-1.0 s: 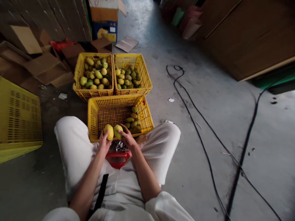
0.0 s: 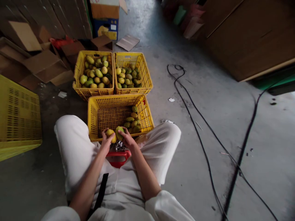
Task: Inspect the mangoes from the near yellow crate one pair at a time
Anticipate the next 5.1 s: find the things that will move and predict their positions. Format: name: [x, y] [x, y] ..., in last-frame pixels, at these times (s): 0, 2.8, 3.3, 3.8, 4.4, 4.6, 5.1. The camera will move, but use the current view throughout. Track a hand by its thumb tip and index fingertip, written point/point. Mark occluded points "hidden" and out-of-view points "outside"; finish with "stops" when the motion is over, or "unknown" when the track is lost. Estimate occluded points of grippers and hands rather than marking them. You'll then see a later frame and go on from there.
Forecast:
left hand: [114, 132]/[108, 130] [116, 132]/[112, 130] [106, 129]/[109, 127] [107, 128]/[109, 124] [110, 131]/[109, 127] [111, 131]/[109, 126] [116, 132]/[111, 127]
right hand: [118, 130]/[121, 128] [118, 129]/[121, 126] [124, 125]/[122, 126] [127, 124]/[123, 125] [122, 128]/[121, 125] [120, 130]/[119, 127] [117, 132]/[118, 128]

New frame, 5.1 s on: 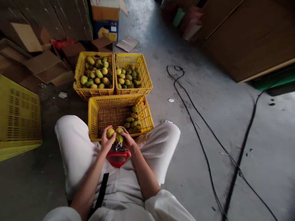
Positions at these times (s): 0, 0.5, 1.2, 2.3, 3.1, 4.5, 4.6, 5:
yellow-green mango: [119, 135] [119, 131] [123, 130] stops
left hand: [116, 132]/[112, 127] [109, 129]/[107, 126] [115, 132]/[113, 129] [112, 131]/[110, 129] unknown
right hand: [117, 132]/[118, 128] [121, 127]/[118, 127] [120, 128]/[121, 127] [122, 125]/[120, 125] [123, 127]/[122, 125] [125, 130]/[122, 129] stops

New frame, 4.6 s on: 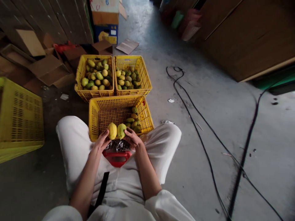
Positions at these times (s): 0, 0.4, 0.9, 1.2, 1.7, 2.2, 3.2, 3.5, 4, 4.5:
yellow mango: [112, 131] [113, 131] [113, 133] [114, 135] [112, 132] [113, 135] [115, 138] [111, 135] [112, 137] [113, 134]
left hand: [111, 129]/[108, 129] [113, 130]/[109, 130] [114, 129]/[111, 131] [112, 128]/[111, 130] [114, 131]/[111, 128] [111, 128]/[111, 129] [113, 129]/[115, 134] [108, 130]/[109, 130] [114, 130]/[112, 130] [112, 130]/[110, 128]

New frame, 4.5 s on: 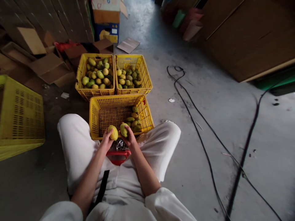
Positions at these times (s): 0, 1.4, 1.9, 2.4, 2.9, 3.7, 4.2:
yellow-green mango: [124, 130] [125, 129] [122, 127] [123, 129] [122, 130] [120, 134] [130, 77]
left hand: [113, 128]/[110, 127] [109, 127]/[110, 125] [106, 126]/[107, 124] [108, 127]/[108, 126] [112, 128]/[111, 126] unknown
right hand: [123, 125]/[123, 124] [125, 124]/[125, 122] [125, 123]/[123, 123] [125, 123]/[122, 126] [123, 125]/[121, 124] [120, 130]/[120, 127] [139, 98]/[136, 98]

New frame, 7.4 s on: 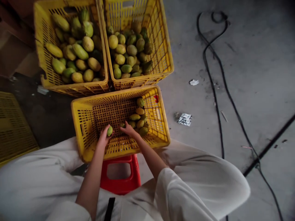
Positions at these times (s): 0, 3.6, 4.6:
small green mango: [109, 131] hidden [111, 163]
large yellow-green mango: hidden [132, 171] [125, 160]

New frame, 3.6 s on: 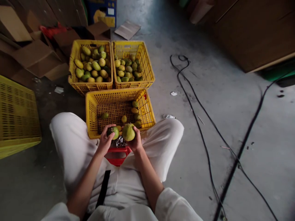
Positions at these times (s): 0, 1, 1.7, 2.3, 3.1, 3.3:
large yellow-green mango: [129, 132] [123, 130] stops
right hand: [131, 126]/[126, 125] [125, 124]/[122, 125] [121, 126]/[124, 126] [123, 125]/[124, 126] [123, 125]/[124, 128] [126, 123]/[124, 127]

